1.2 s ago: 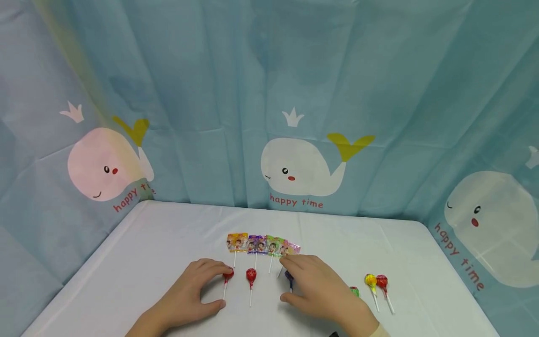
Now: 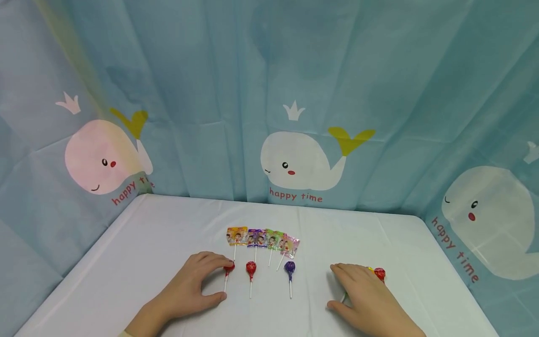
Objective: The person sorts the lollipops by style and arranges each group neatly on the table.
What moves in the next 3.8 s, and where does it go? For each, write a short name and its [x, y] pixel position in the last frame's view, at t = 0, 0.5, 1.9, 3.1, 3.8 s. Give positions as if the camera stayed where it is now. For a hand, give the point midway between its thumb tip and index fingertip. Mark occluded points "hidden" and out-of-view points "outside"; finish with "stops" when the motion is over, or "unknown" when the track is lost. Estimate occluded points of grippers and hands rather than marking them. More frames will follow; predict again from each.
green round lollipop: [345, 296] [345, 296] [346, 291] [343, 289] [331, 284]
right hand: [325, 289] [333, 296] [335, 298] [334, 297] [322, 292]

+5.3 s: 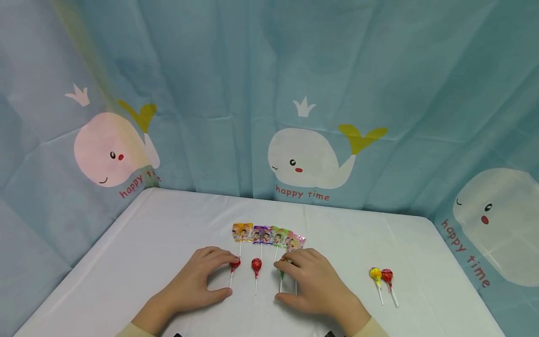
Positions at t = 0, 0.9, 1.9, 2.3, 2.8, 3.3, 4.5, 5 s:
green round lollipop: [282, 274] [268, 273] [263, 273] stops
right hand: [270, 284] [255, 284] [250, 283] [249, 283] [252, 284] [262, 282] [289, 282] [289, 281]

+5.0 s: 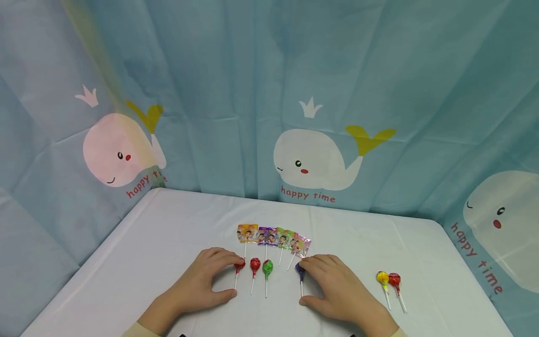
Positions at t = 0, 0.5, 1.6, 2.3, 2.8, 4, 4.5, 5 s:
purple round lollipop: [302, 274] [300, 273] [281, 274] stops
right hand: [294, 284] [292, 282] [273, 285] [272, 285] [273, 285] [291, 284] [305, 279] [317, 280]

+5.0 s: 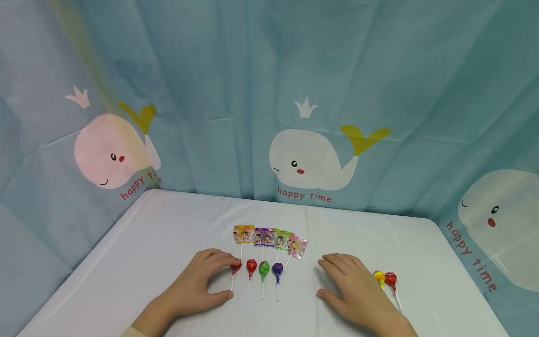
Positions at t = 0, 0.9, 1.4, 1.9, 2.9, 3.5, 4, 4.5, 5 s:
right hand: [314, 280] [344, 279] [357, 277] [364, 277] [370, 282] [370, 281] [370, 283] [368, 280] [368, 278]

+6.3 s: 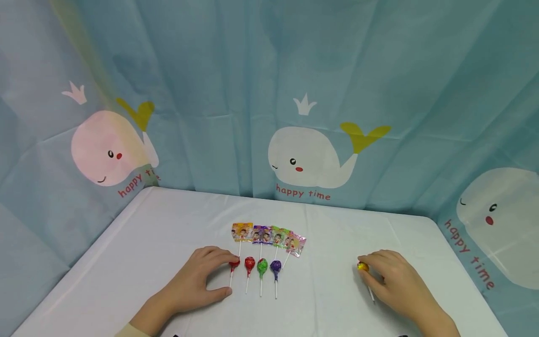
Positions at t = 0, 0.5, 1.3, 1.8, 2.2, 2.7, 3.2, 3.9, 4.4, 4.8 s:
yellow round lollipop: [365, 272] [360, 270] [346, 266] [335, 264] [324, 262] [316, 262] [305, 263] [294, 266] [291, 270] [291, 271]
right hand: [356, 270] [351, 267] [337, 264] [325, 261] [315, 260] [306, 260] [294, 260] [285, 264] [283, 267] [282, 269]

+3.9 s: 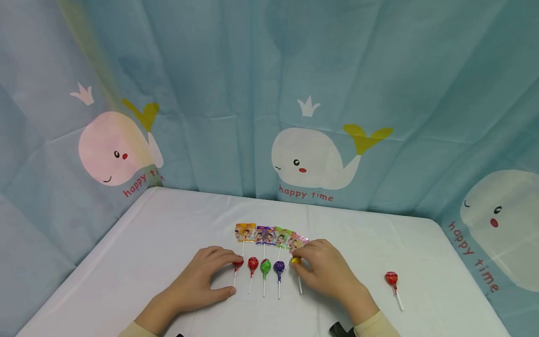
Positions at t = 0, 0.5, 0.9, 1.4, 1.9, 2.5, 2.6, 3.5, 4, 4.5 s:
right hand: [288, 264] [286, 267] [285, 269] [284, 269] [286, 265] [296, 267] [297, 267] [309, 269] [318, 269] [324, 270]

